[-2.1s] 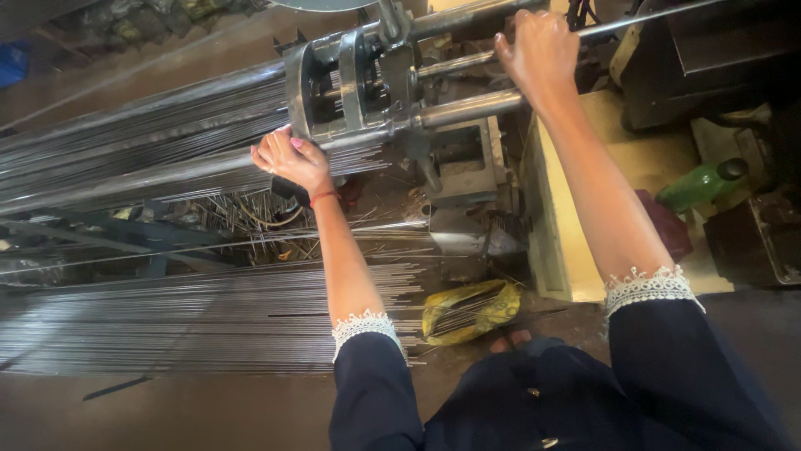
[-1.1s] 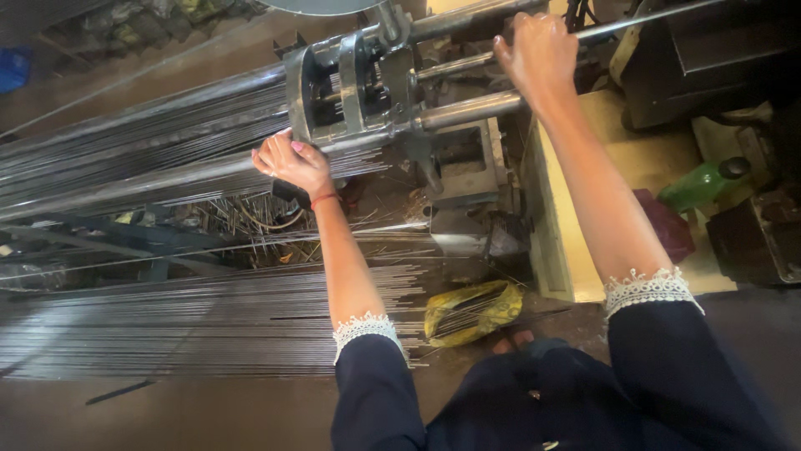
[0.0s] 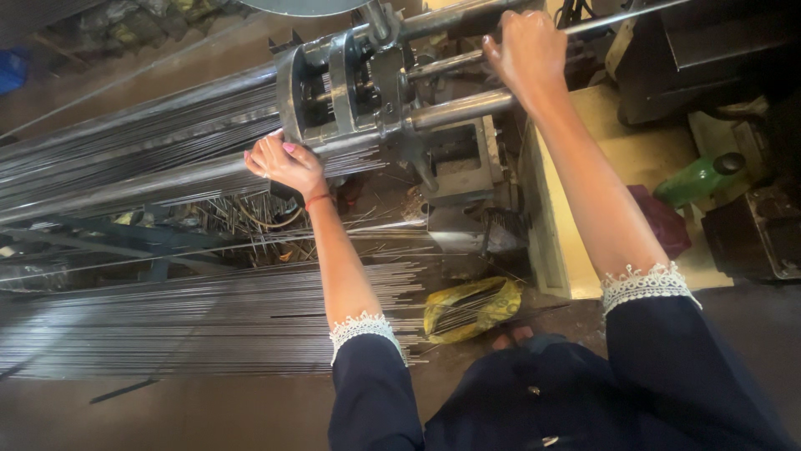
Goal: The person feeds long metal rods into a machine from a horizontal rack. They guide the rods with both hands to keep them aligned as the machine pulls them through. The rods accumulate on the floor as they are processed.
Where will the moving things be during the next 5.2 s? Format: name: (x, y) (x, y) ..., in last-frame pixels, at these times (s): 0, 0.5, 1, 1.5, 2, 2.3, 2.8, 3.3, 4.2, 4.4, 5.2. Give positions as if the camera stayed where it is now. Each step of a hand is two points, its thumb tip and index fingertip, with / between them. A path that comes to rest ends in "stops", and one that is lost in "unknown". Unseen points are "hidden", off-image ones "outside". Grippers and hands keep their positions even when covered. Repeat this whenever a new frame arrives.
right hand: (489, 38)/(512, 33) (488, 39)/(511, 34) (489, 39)/(511, 37) (477, 39)/(514, 50) (472, 25)/(512, 34) (471, 24)/(512, 39) (472, 26)/(511, 43) (473, 27)/(512, 45) (457, 46)/(491, 37) (459, 47)/(488, 37) (458, 67)/(492, 52)

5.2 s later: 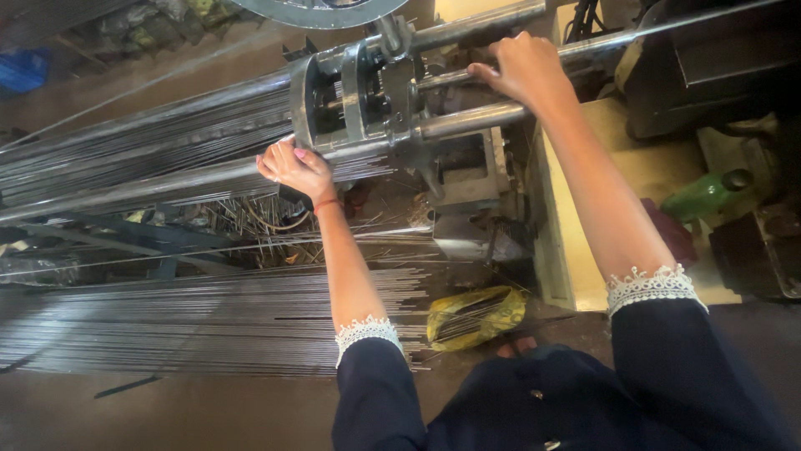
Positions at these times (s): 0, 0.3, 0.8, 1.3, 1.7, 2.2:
right hand: (467, 77)/(501, 63) (466, 78)/(499, 62) (473, 88)/(496, 60) (487, 85)/(493, 59) (486, 86)/(496, 61) (492, 79)/(496, 37)

